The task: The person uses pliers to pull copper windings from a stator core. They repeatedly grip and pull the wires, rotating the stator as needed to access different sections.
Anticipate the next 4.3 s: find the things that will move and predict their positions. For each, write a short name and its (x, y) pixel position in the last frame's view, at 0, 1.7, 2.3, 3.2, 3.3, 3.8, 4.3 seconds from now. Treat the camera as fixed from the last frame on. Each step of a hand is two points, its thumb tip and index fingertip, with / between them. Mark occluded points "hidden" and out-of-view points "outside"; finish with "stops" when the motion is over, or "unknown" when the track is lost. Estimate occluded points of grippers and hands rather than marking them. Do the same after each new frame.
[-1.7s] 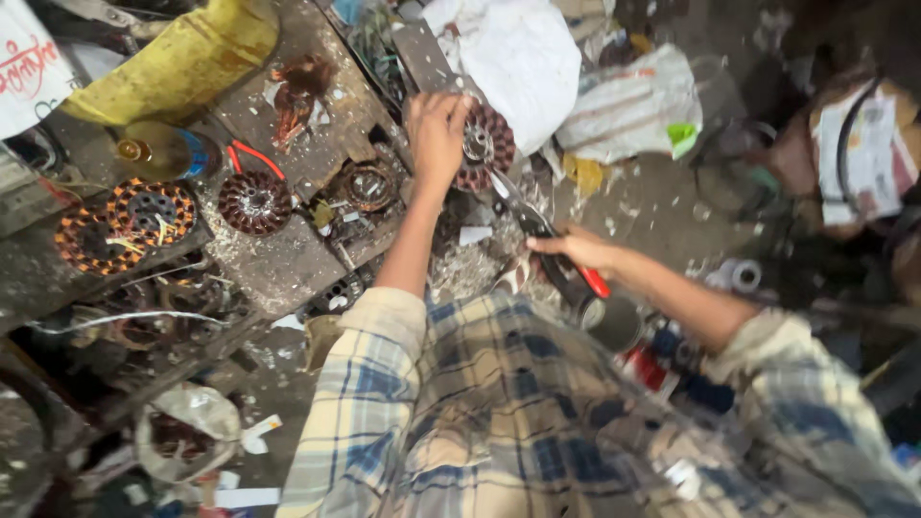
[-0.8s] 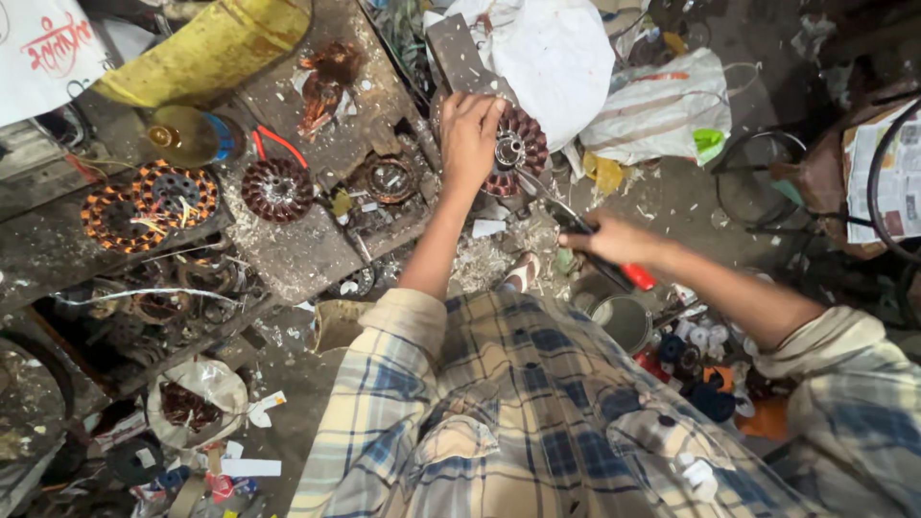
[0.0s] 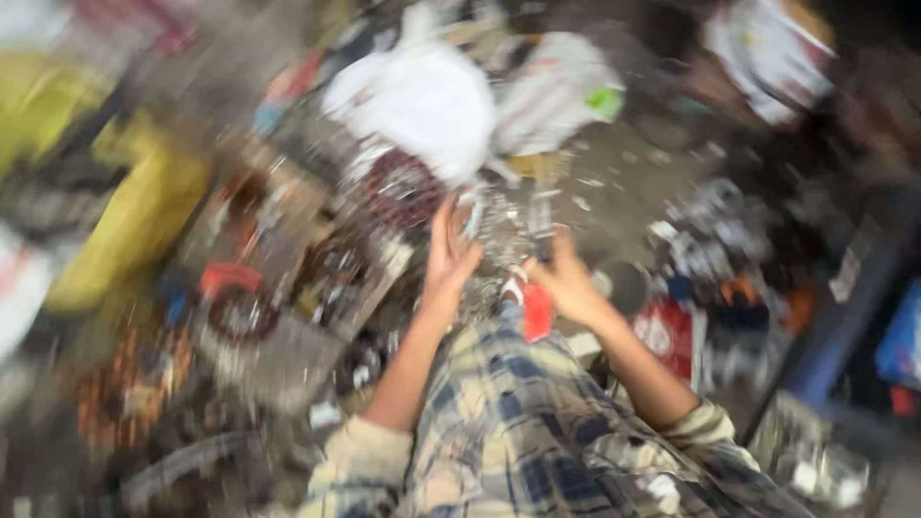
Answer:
large cutting pliers with red and black handles: (538, 270) (553, 312) (561, 331) (489, 275) (485, 271) (467, 265) (458, 271)
left hand: (462, 242)/(451, 204) (578, 301)/(558, 261) (596, 369)/(571, 289) (397, 130)/(386, 128) (395, 134)/(384, 134) (377, 149)/(371, 148) (378, 149)/(373, 150)
right hand: (528, 259)/(544, 230) outside (541, 355)/(567, 307) (484, 287)/(479, 292) (485, 283)/(480, 287) (467, 280)/(455, 284) (446, 292)/(456, 294)

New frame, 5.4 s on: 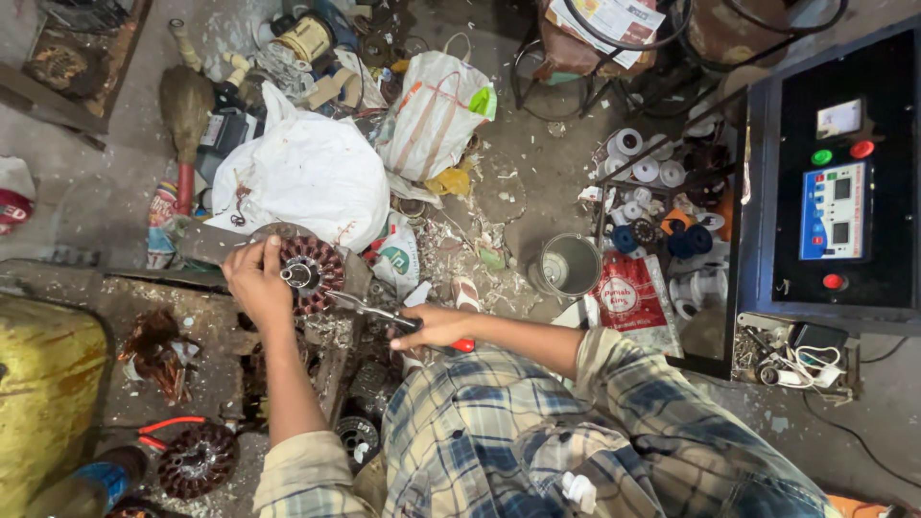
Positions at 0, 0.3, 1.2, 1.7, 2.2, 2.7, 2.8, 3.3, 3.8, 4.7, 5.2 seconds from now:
round stator with dark copper windings: (304, 273) (301, 270) (299, 268) (313, 267) (317, 261) (320, 263) (321, 263) (325, 259) (324, 260) (322, 262) (327, 267)
large cutting pliers with red and black handles: (399, 321) (390, 317) (562, 362) (516, 290) (435, 295) (426, 281) (426, 273) (429, 267) (427, 263) (445, 292) (429, 308)
left hand: (276, 239)/(270, 244) (274, 238)/(268, 243) (273, 237)/(266, 240) (275, 240)/(274, 240) (279, 232)/(277, 234) (283, 234)/(281, 235) (284, 236)/(283, 237) (285, 233)/(284, 235) (286, 233)/(284, 236) (280, 238)/(277, 238) (290, 237)/(288, 239)
right hand: (394, 347)/(394, 341) (386, 342)/(393, 325) (541, 359)/(543, 363) (499, 300)/(500, 300) (434, 318)/(437, 300) (426, 292)/(432, 303) (427, 292)/(438, 299) (430, 283)/(442, 283) (432, 285)/(444, 285) (450, 310)/(445, 314) (437, 328)/(425, 333)

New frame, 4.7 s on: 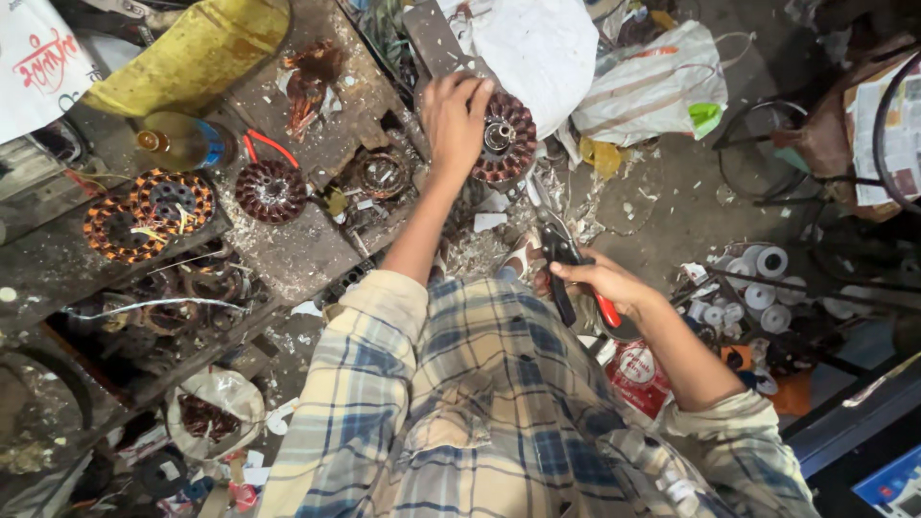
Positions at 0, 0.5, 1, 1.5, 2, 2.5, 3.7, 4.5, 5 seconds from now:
large cutting pliers with red and black handles: (563, 249) (544, 250) (531, 248) (534, 249) (532, 236) (522, 234) (560, 227) stops
right hand: (555, 266)/(543, 265) (539, 272)/(519, 265) (525, 270)/(507, 263) (519, 264)/(516, 263) (519, 254)/(521, 261) (507, 251)/(511, 248) (544, 242)/(548, 255) (551, 240)/(560, 248) (541, 238)/(550, 244)

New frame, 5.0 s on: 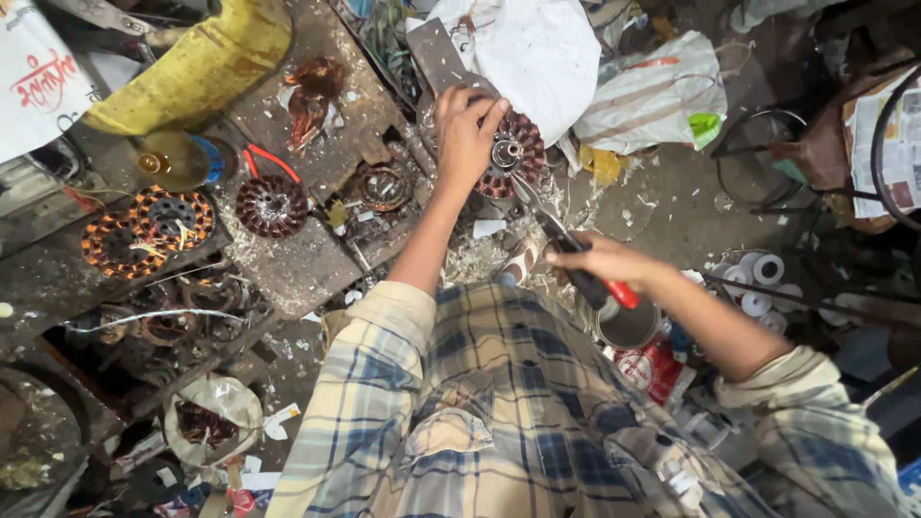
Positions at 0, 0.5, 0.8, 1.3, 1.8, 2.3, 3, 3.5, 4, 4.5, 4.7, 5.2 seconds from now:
large cutting pliers with red and black handles: (564, 240) (574, 246) (555, 267) (539, 257) (532, 254) (535, 251) (560, 249) (572, 238) (563, 242) (564, 239) (559, 236) (562, 270)
left hand: (504, 104)/(496, 105) (495, 100)/(487, 101) (484, 102)/(476, 98) (500, 106)/(494, 103) (502, 105)/(496, 105) (503, 106)/(497, 105) (506, 102)/(499, 100) (510, 104)/(503, 102) (511, 105)/(504, 104) (512, 103)/(505, 100) (509, 103)/(503, 100) (484, 104)/(475, 99)
right hand: (542, 255)/(551, 261) (555, 264)/(553, 255) (549, 286)/(537, 284) (535, 271)/(516, 265) (516, 268)/(525, 278) (516, 261)/(530, 259) (549, 264)/(552, 270) (562, 249)/(560, 260) (548, 257)/(556, 261) (544, 251)/(550, 257) (545, 248)/(562, 258) (551, 285)/(539, 278)

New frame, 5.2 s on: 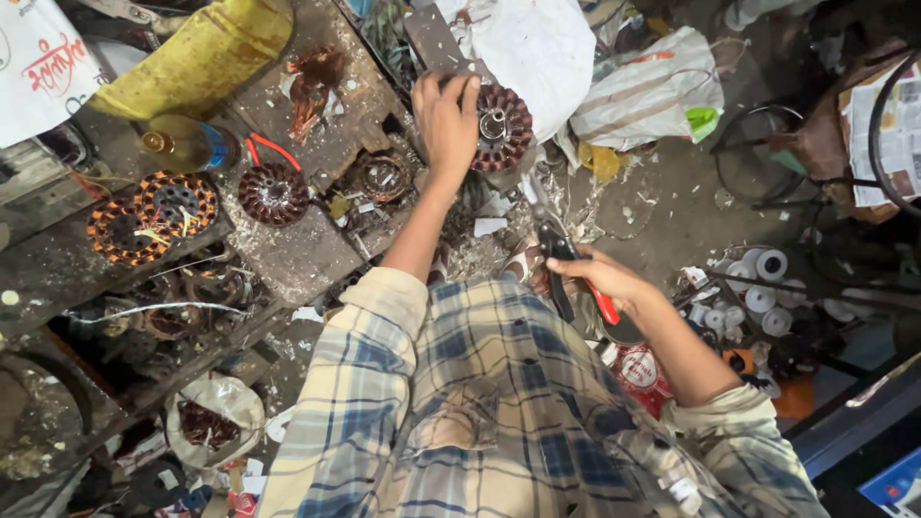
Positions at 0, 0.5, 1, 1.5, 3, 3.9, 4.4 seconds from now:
large cutting pliers with red and black handles: (560, 249) (531, 238) (530, 239) (533, 232) (563, 218) (553, 227) (549, 247)
left hand: (479, 83)/(471, 80) (490, 85)/(484, 82) (490, 83)/(485, 81) (492, 83)/(487, 81) (495, 85)/(490, 82) (491, 82)/(487, 81) (477, 82)/(469, 76)
right hand: (549, 263)/(537, 258) (527, 250)/(511, 248) (515, 247)/(528, 255) (516, 238)/(532, 245) (551, 227)/(553, 237) (534, 241)/(537, 233) (540, 265)/(528, 263)

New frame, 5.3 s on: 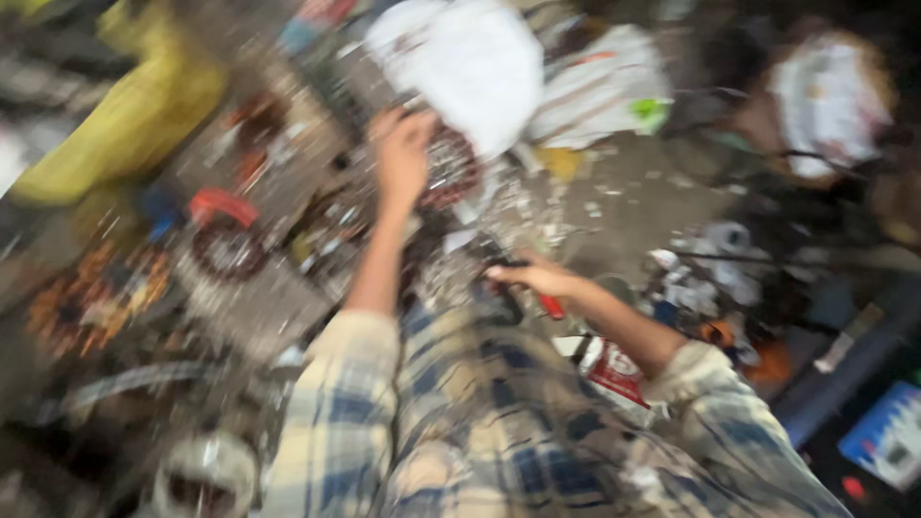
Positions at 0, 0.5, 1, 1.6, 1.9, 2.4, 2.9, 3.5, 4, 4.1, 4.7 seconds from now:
large cutting pliers with red and black handles: (511, 276) (496, 269) (504, 248) (520, 245) (530, 239) (536, 228) (531, 231) (537, 246) (501, 255) (493, 256) (497, 264)
right hand: (494, 270)/(491, 274) (480, 273)/(489, 264) (488, 260)/(501, 259) (506, 264)/(513, 257) (522, 251)/(525, 265) (529, 244)/(537, 254) (517, 253)/(525, 260) (529, 264)/(520, 260) (495, 274)/(481, 277) (489, 272)/(477, 273) (483, 277)/(489, 276)

